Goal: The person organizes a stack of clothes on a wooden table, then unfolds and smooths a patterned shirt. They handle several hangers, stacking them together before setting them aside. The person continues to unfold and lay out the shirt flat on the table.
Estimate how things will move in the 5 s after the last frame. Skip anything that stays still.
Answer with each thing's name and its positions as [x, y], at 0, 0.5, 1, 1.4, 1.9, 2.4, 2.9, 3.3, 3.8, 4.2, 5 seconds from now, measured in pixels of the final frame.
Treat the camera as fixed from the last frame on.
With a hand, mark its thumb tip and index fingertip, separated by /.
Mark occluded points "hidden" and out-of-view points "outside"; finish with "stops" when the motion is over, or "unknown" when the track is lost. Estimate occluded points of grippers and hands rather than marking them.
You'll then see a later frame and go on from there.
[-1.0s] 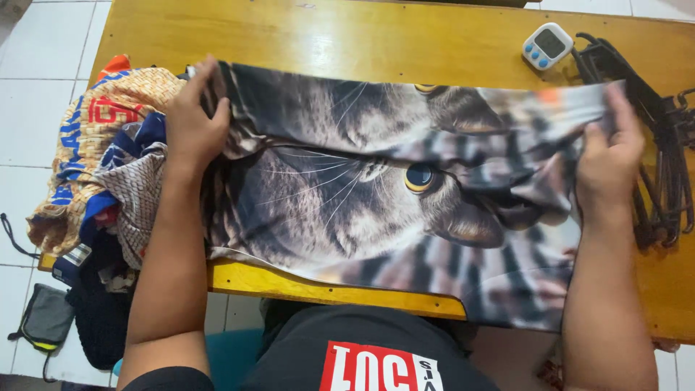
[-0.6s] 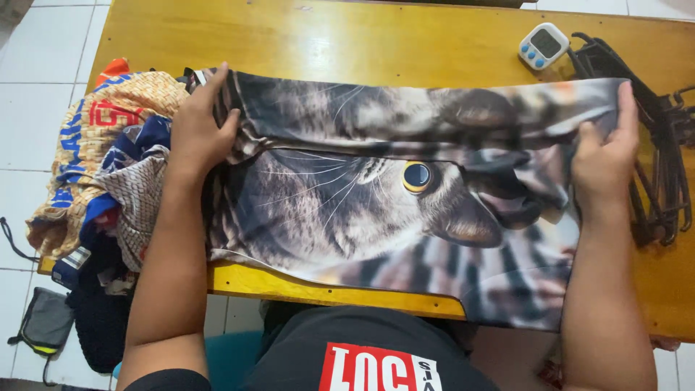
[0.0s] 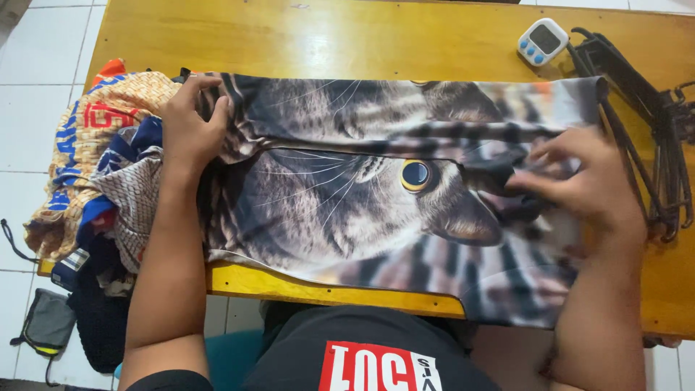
left hand: [223, 103]/[218, 86] [198, 94]/[207, 74] [207, 109]/[218, 84] [200, 105]/[206, 65] [202, 93]/[201, 64] [221, 109]/[200, 50] [259, 135]/[213, 48] [264, 156]/[220, 52] [262, 134]/[228, 60] [226, 101]/[227, 86] [207, 86]/[208, 69]
right hand: [515, 185]/[538, 159] [554, 194]/[569, 197] [592, 122]/[617, 121] [576, 130]/[578, 135] [614, 125]/[635, 100] [590, 140]/[602, 93] [594, 141]/[615, 87] [602, 141]/[641, 80] [611, 129]/[631, 91] [647, 128]/[648, 107] [636, 115]/[634, 106]

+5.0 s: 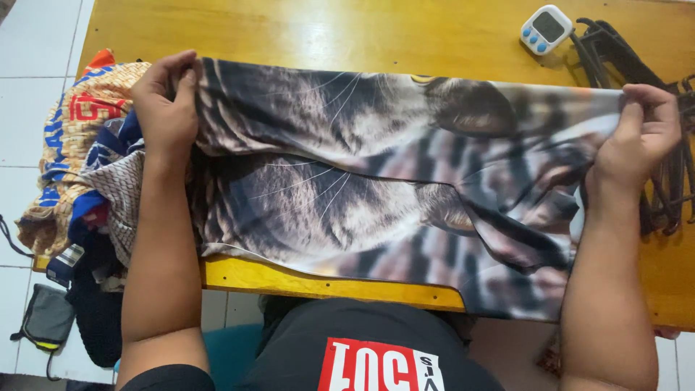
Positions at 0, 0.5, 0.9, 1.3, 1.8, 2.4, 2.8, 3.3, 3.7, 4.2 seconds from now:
left hand: [193, 75]/[194, 57] [191, 77]/[172, 34] [217, 95]/[224, 81] [218, 95]/[217, 72] [224, 93]/[222, 78] [207, 87]/[208, 61] [190, 77]/[179, 42] [216, 85]/[190, 36] [200, 88]/[192, 56] [244, 94]/[229, 55]
right hand: [631, 101]/[630, 92] [606, 120]/[625, 70] [591, 124]/[611, 80] [658, 103]/[661, 93] [568, 119]/[565, 107] [588, 106]/[605, 71] [606, 102]/[636, 67] [555, 115]/[572, 82] [520, 155]/[530, 114] [522, 151]/[532, 112]

